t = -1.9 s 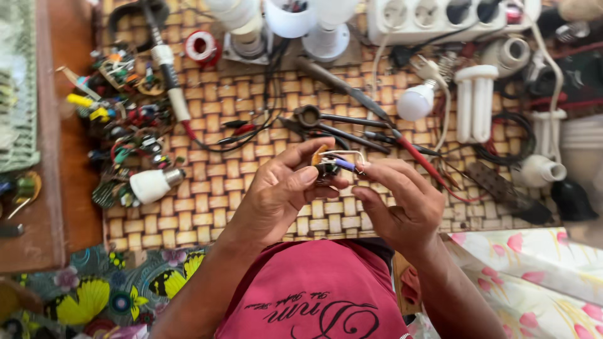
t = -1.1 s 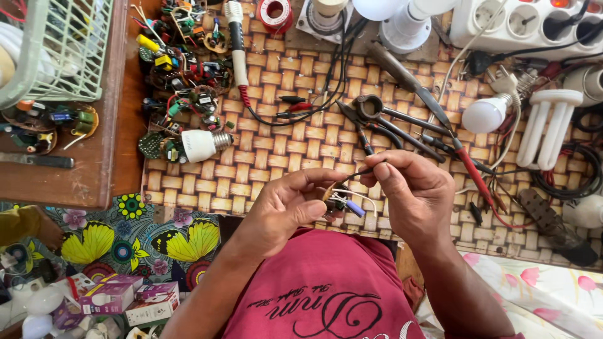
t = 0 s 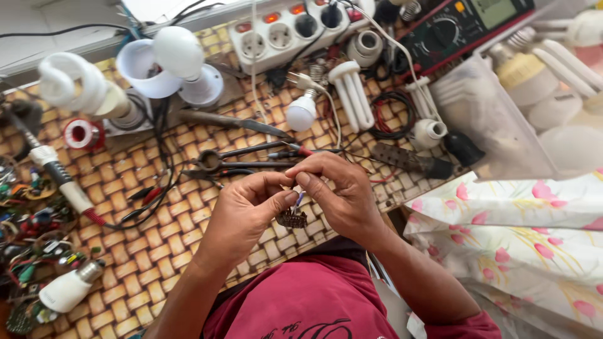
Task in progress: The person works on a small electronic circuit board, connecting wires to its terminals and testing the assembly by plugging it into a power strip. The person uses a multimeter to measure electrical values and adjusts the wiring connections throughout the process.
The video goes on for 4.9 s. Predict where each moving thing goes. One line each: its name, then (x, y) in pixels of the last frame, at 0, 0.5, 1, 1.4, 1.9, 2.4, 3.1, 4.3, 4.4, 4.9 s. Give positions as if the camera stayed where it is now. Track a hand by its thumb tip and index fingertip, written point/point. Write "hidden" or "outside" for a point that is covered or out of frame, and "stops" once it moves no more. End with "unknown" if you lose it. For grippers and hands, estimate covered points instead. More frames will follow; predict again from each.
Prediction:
small round circuit board with purple capacitor: (291, 218) (319, 191) (301, 183) (284, 188) (278, 189) (282, 187) (280, 188) (282, 190) (279, 192) (217, 232)
red multimeter probe: (303, 151) (303, 151) (320, 156) (324, 143) (339, 147) (333, 150) (317, 168) (317, 144) (322, 143) (319, 160)
black multimeter probe: (310, 147) (310, 147) (310, 147) (310, 147) (310, 145) (300, 148) (301, 145) (305, 152) (310, 145) (308, 133)
left hand: (298, 191)/(298, 181) (319, 164)/(320, 155) (294, 155)/(294, 148) (266, 162)/(268, 151) (262, 157)/(262, 147) (263, 153)/(264, 145) (264, 143)/(266, 144) (273, 154)/(276, 153) (271, 159)/(274, 158) (209, 232)/(212, 228)
right hand: (299, 172)/(290, 171) (430, 121)/(418, 117) (334, 161)/(332, 149) (333, 163)/(325, 143) (324, 149)/(329, 142) (320, 153)/(325, 145) (314, 168)/(314, 156) (308, 159)/(312, 137) (309, 152)/(311, 137) (263, 198)/(258, 166)

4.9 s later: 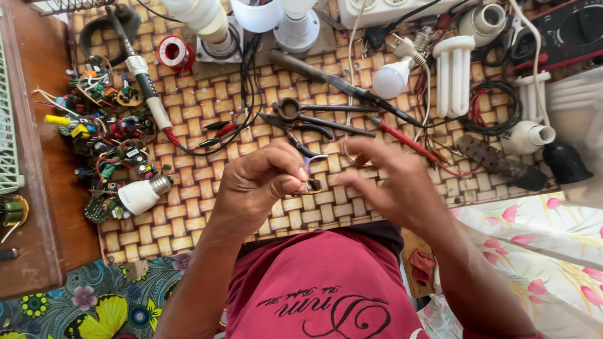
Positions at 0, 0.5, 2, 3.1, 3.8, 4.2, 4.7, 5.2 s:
small round circuit board with purple capacitor: (308, 182) (278, 185) (194, 179) (178, 163) (187, 131) (193, 129) (198, 128) (196, 123)
red alligator clip: (225, 130) (225, 130) (225, 130) hidden (232, 116) (220, 117) stops
metal crimping tool with ring head: (313, 113) (313, 113) (334, 112) (339, 93) stops
left hand: (303, 179)/(303, 177) (245, 175)/(255, 162) (184, 188)/(183, 171) (163, 176)/(165, 164) (171, 140)/(174, 127) (179, 138)/(182, 128) (183, 138)/(186, 128) (181, 133)/(181, 124)
right hand: (345, 162)/(353, 129) (275, 210)/(274, 161) (251, 135)/(244, 121) (212, 135)/(207, 122) (215, 116)/(212, 108) (209, 114)/(206, 109) (206, 113)/(206, 109) (202, 121)/(203, 116)

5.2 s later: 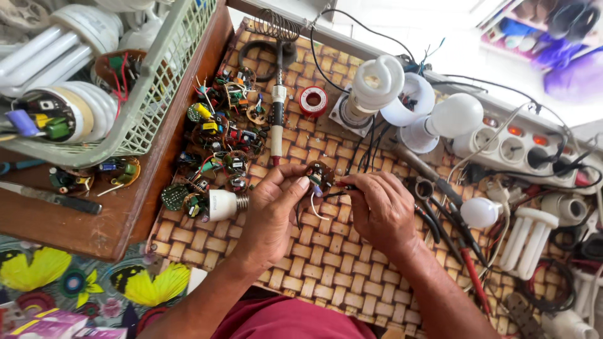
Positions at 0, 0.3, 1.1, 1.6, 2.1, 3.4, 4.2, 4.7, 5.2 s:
small round circuit board with purple capacitor: (319, 176) (317, 178) (317, 184) (322, 187) (323, 186) (314, 165) (313, 162) (323, 166) (324, 165)
red alligator clip: (345, 184) (342, 184) (339, 188) (342, 193) (344, 195) (336, 177) (332, 175) (336, 180) (337, 179)
black alligator clip: (334, 194) (334, 194) (334, 194) (352, 174) (343, 182) (336, 163) (332, 160) (338, 165) (340, 165)
black test wire with small metal end: (312, 192) (312, 192) (312, 192) (312, 192) (312, 192) (312, 192) (342, 202) stops
left hand: (304, 179)/(304, 168) (306, 184)/(306, 173) (305, 190)/(304, 180) (312, 192)/(313, 181) (313, 191)/(314, 179) (302, 166)/(299, 159) (302, 159)/(301, 151) (315, 163)/(313, 154) (316, 162)/(312, 154)
right hand: (345, 188)/(341, 180) (346, 187)/(343, 183) (342, 189)/(341, 185) (356, 177)/(350, 161) (358, 182)/(347, 174) (375, 186)/(374, 181) (335, 211)/(334, 204) (338, 202)/(339, 197) (343, 202)/(341, 197)

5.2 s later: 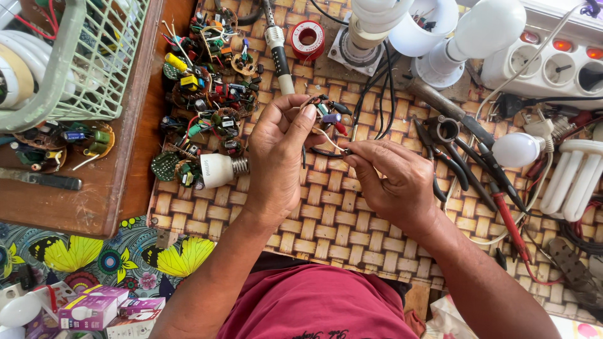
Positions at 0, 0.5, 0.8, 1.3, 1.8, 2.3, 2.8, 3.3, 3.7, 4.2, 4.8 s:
small round circuit board with purple capacitor: (322, 111) (323, 111) (323, 111) (324, 113) (332, 109) (329, 103) (333, 129) (353, 125) (416, 134) hidden hidden
red alligator clip: (340, 127) (342, 129) (341, 129) (343, 130) (354, 128) (351, 125) (349, 144) (365, 147) hidden hidden hidden
black test wire with small metal end: (348, 152) (348, 151) (347, 153) (349, 151) (371, 131) (360, 157) (344, 174) (368, 174) (400, 187) (424, 190) hidden
left hand: (313, 108)/(307, 100) (312, 109)/(309, 100) (313, 110)/(310, 101) (314, 108)/(310, 102) (309, 140)/(314, 99) (317, 106)/(319, 95) (333, 115)/(330, 111) (355, 117)/(357, 111) (422, 121)/(422, 121) (462, 125)/(461, 124) (495, 125)/(497, 122)
right hand: (348, 152)/(346, 147) (347, 151)/(343, 149) (348, 153)/(344, 151) (343, 151)/(343, 143) (370, 136)/(368, 130) (358, 156)/(356, 148) (345, 181)/(345, 171) (394, 183)/(394, 172) (450, 169)/(450, 163) (496, 160)/(496, 153) (533, 97)/(533, 98)

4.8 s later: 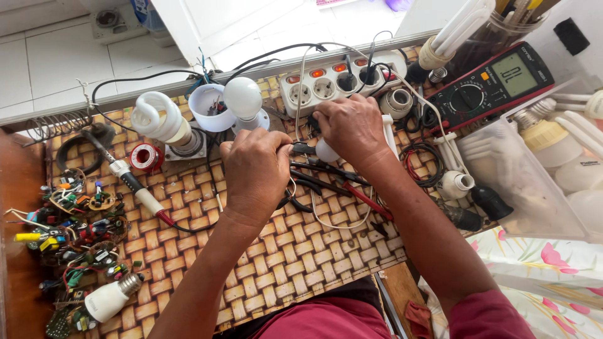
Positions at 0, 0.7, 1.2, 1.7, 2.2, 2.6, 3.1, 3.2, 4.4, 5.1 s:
small round circuit board with purple capacitor: hidden hidden hidden hidden hidden hidden hidden hidden (132, 188) (117, 187)
red alligator clip: hidden hidden hidden hidden hidden hidden hidden hidden (162, 201) (149, 199)
black test wire with small metal end: hidden hidden hidden hidden hidden hidden hidden hidden (171, 222) (155, 222)
black power plug: (317, 122) (328, 111) (331, 78) (335, 79) (336, 76) (332, 80) (325, 85) (324, 87) (313, 92) (313, 92)
left hand: (292, 147)/(290, 146) (289, 142)/(287, 141) (290, 138)/(291, 136) (290, 138)/(289, 134) (288, 138)/(289, 135) (289, 136)/(288, 134) (285, 135)/(284, 132) (285, 135)/(284, 132) (123, 175)/(121, 169) (96, 176)/(97, 173)
right hand: (317, 112)/(320, 112) (313, 109)/(322, 107) (331, 74)/(341, 42) (328, 78)/(330, 51) (328, 79)/(329, 53) (325, 81)/(325, 54) (324, 82)/(325, 58) (323, 84)/(323, 60) (238, 198)/(234, 195) (222, 198)/(209, 198)

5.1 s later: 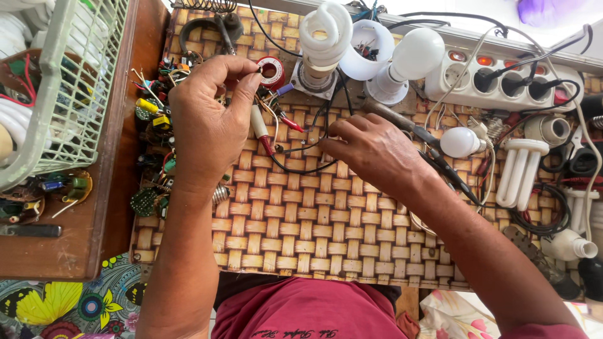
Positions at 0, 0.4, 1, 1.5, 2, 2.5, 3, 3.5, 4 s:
small round circuit board with purple capacitor: (269, 97) (263, 96) (298, 131) (301, 133) (294, 129) (303, 143) (305, 150) (302, 149) (306, 153)
red alligator clip: (292, 124) (289, 123) (312, 152) (314, 153) (311, 150) (317, 157) (315, 162) stops
black test wire with small metal end: (287, 151) (286, 152) (310, 165) (311, 166) (309, 166) (316, 168) (315, 173) stops
black test wire with white tip: (323, 151) (341, 139) (326, 107) (327, 105) (343, 113) (333, 116) (332, 114) (336, 117) (330, 113)
left hand: (255, 74)/(257, 72) (255, 72)/(257, 69) (298, 107)/(299, 100) (298, 109)/(301, 103) (291, 107)/(297, 98) (303, 111)/(304, 106) (307, 119)/(308, 116) (303, 115)/(304, 111) (308, 121)/(312, 119)
right hand: (334, 152)/(323, 145) (352, 136)/(343, 133) (334, 111)/(336, 107) (338, 107)/(338, 105) (354, 114)/(352, 112) (339, 120)/(340, 118) (338, 118)/(340, 115) (342, 118)/(344, 117) (337, 116)/(338, 115)

